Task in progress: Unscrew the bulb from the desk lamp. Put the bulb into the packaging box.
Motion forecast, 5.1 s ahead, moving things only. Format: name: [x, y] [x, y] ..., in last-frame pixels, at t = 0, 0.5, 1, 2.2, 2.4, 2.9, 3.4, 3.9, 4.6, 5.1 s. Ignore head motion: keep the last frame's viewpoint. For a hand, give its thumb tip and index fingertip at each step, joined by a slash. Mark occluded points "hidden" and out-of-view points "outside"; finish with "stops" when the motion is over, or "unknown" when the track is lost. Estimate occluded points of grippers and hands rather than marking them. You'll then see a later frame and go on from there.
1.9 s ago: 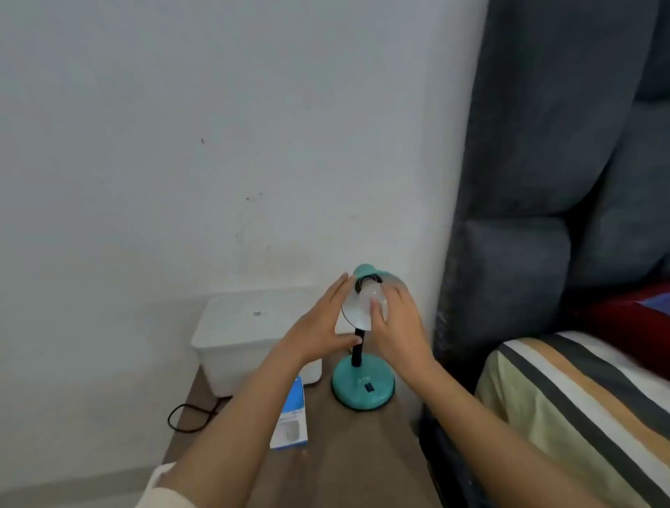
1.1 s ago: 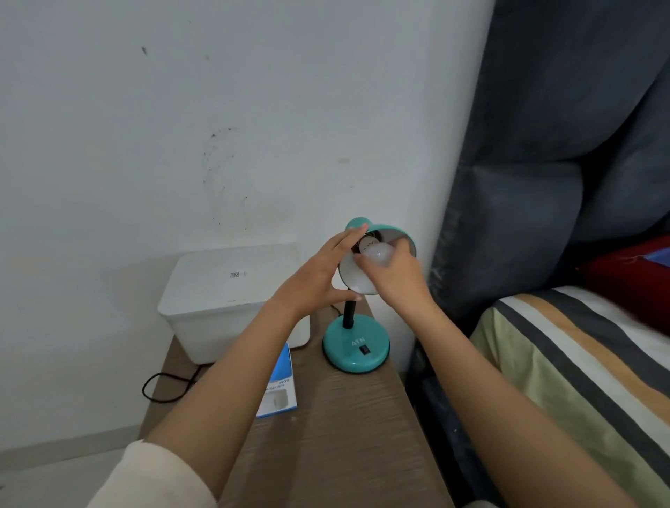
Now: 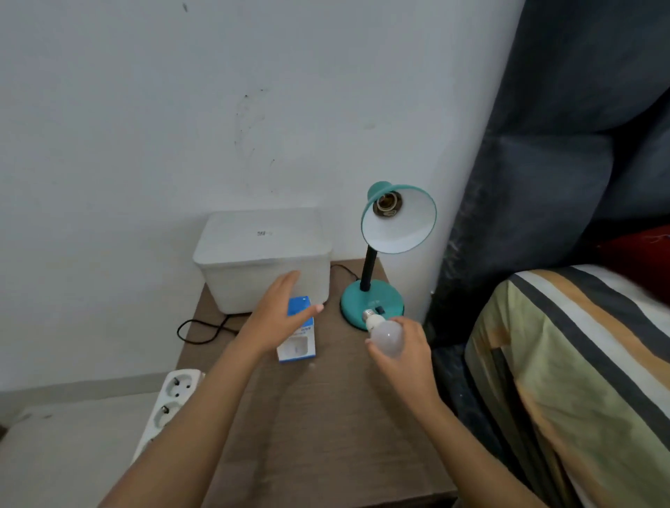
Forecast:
small white light bulb: [384, 333] [342, 353] [309, 346] stops
large white light bulb: hidden hidden hidden [289, 325] [289, 325] [288, 324] [295, 325] [299, 325] [302, 317] [323, 316]
left hand: [323, 302]/[302, 266] [307, 336]/[274, 294] [304, 345]/[279, 299] [304, 343]/[269, 288] [303, 343]/[269, 289] [304, 343]/[268, 290] [305, 346]/[271, 293] [311, 348]/[276, 293] stops
right hand: [368, 338]/[388, 317] [334, 366]/[352, 341] [298, 319]/[294, 305] [296, 271]/[299, 261] [302, 285]/[303, 273] [279, 331]/[272, 323] [283, 335]/[280, 315] [289, 333]/[284, 316] [283, 332]/[286, 307] [310, 318]/[308, 299]

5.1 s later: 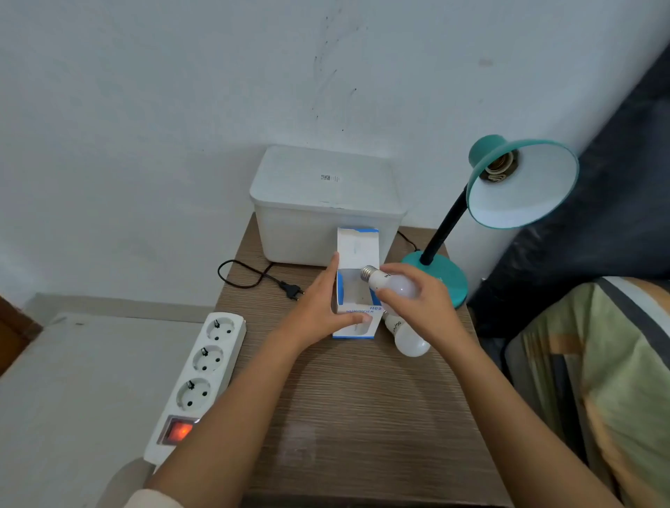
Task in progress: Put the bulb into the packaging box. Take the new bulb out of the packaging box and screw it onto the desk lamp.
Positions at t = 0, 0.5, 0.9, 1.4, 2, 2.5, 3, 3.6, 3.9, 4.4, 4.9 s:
large white light bulb: [393, 285] [401, 283] [401, 287] [392, 289] [442, 277] [529, 188] [522, 179] [519, 180] [526, 175] stops
blue and white bulb packaging box: [358, 303] [362, 311] [359, 309] [354, 307] [360, 310] [375, 314] stops
left hand: [371, 316]/[336, 250] [364, 332]/[345, 260] [369, 325]/[339, 265] [364, 318]/[344, 268] [371, 324]/[344, 262] [492, 232]/[515, 130] [491, 226]/[526, 133] [486, 228]/[522, 139] stops
right hand: [379, 285]/[377, 263] [389, 257]/[390, 260] [381, 286]/[391, 267] [373, 290]/[386, 269] [427, 267]/[431, 254] [517, 182]/[534, 161] [512, 172]/[541, 151] [503, 176]/[537, 171] [512, 167]/[532, 173] [517, 164]/[510, 189] [515, 161]/[524, 174]

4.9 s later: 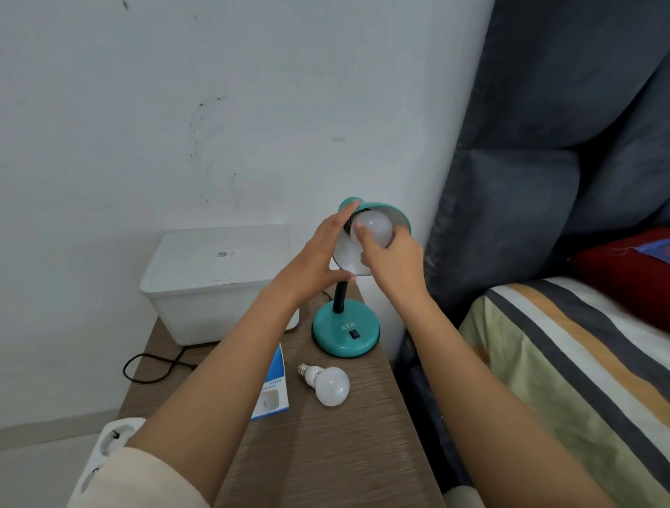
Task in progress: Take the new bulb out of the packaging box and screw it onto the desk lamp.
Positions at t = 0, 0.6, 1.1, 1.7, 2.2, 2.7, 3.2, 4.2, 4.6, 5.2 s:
right hand: [353, 224]/[374, 228] [349, 239]/[380, 215] [349, 235]/[380, 223] [366, 251]/[365, 209] [370, 216]/[365, 249] [348, 228]/[375, 228] [353, 223]/[370, 231] [352, 228]/[376, 221] [352, 234]/[371, 211] [355, 232]/[382, 215]

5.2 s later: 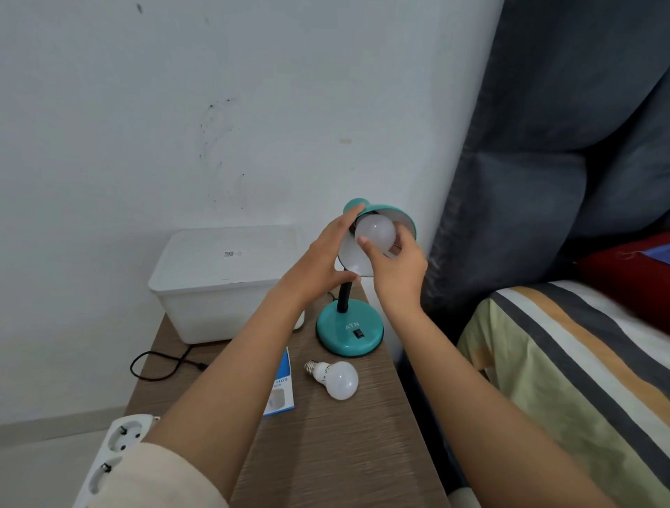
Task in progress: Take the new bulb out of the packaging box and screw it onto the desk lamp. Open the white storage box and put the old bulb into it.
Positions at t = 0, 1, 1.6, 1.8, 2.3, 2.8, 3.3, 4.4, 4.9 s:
white storage box lid: [231, 256] [231, 256] [229, 254] [228, 254] [230, 254] [229, 255] [229, 252] [226, 227] [200, 231]
left hand: [361, 278]/[361, 206] [248, 283]/[232, 264] [194, 285]/[174, 263] [191, 283]/[174, 261] [194, 280]/[170, 259] [191, 285]/[176, 263] [184, 276]/[164, 261] [177, 246]/[154, 233] [123, 276]/[80, 238]
right hand: [362, 232]/[389, 217] [305, 289]/[309, 306] [288, 259]/[301, 253] [288, 259]/[298, 253] [288, 255]/[305, 245] [273, 279]/[303, 251] [267, 268]/[299, 242] [269, 242]/[299, 218] [258, 270]/[305, 229]

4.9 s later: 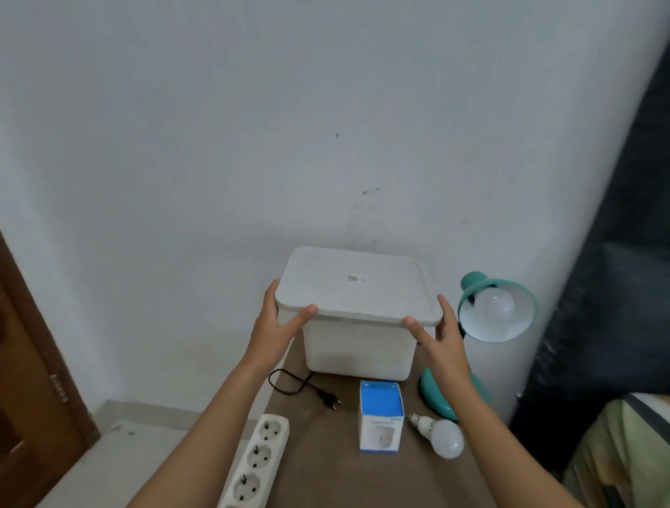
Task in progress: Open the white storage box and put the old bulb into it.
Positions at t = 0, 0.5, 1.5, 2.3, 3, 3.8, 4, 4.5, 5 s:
small white light bulb: [441, 436] [441, 436] [441, 436] [441, 436] [439, 429] [384, 298] [376, 307] [378, 308] [384, 311]
white storage box lid: [357, 282] [382, 457] outside stops
left hand: [317, 305]/[291, 276] outside/[285, 463] outside [334, 427]/[302, 414] [339, 319]/[303, 304] [342, 319]/[305, 302] [340, 321]/[305, 303] [333, 315]/[308, 301] [329, 445]/[311, 417]
right hand: [401, 318]/[435, 292] outside/[487, 473] outside [458, 499]/[473, 461] [432, 441]/[448, 414] [375, 302]/[389, 288] [366, 310]/[382, 306] [379, 305]/[392, 295] [438, 455]/[446, 434]

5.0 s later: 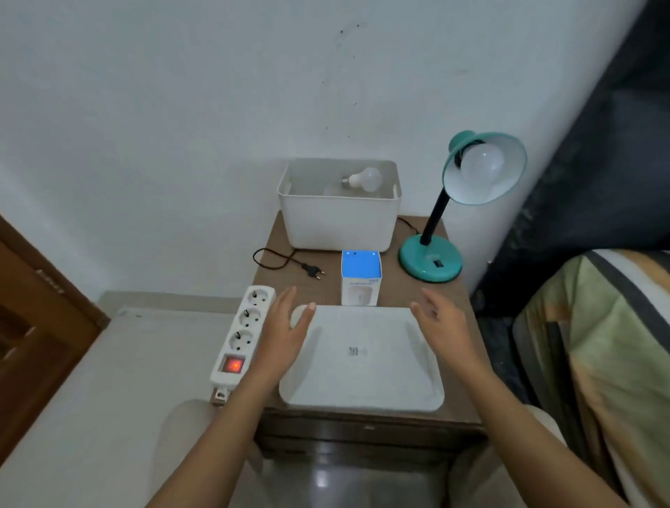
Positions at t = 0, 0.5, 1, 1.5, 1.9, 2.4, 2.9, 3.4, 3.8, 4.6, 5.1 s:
white storage box lid: [359, 354] [360, 353] [357, 362] [362, 299] [342, 201] [339, 173] [338, 180] stops
left hand: [312, 304]/[295, 284] [314, 353]/[287, 331] [308, 367]/[280, 340] [302, 304]/[267, 269] [295, 202]/[264, 178] [304, 170]/[285, 163] [300, 176]/[280, 166] [301, 170]/[282, 159] [297, 169]/[281, 158] [290, 178]/[282, 169] [291, 178]/[293, 170]
right hand: [411, 305]/[420, 290] [417, 356]/[430, 335] [414, 371]/[431, 345] [436, 310]/[460, 278] [404, 207]/[422, 186] [386, 173]/[390, 167] [384, 177]/[396, 164] [394, 176]/[395, 173] [394, 182]/[395, 185] [389, 181]/[401, 169] [390, 183]/[402, 172]

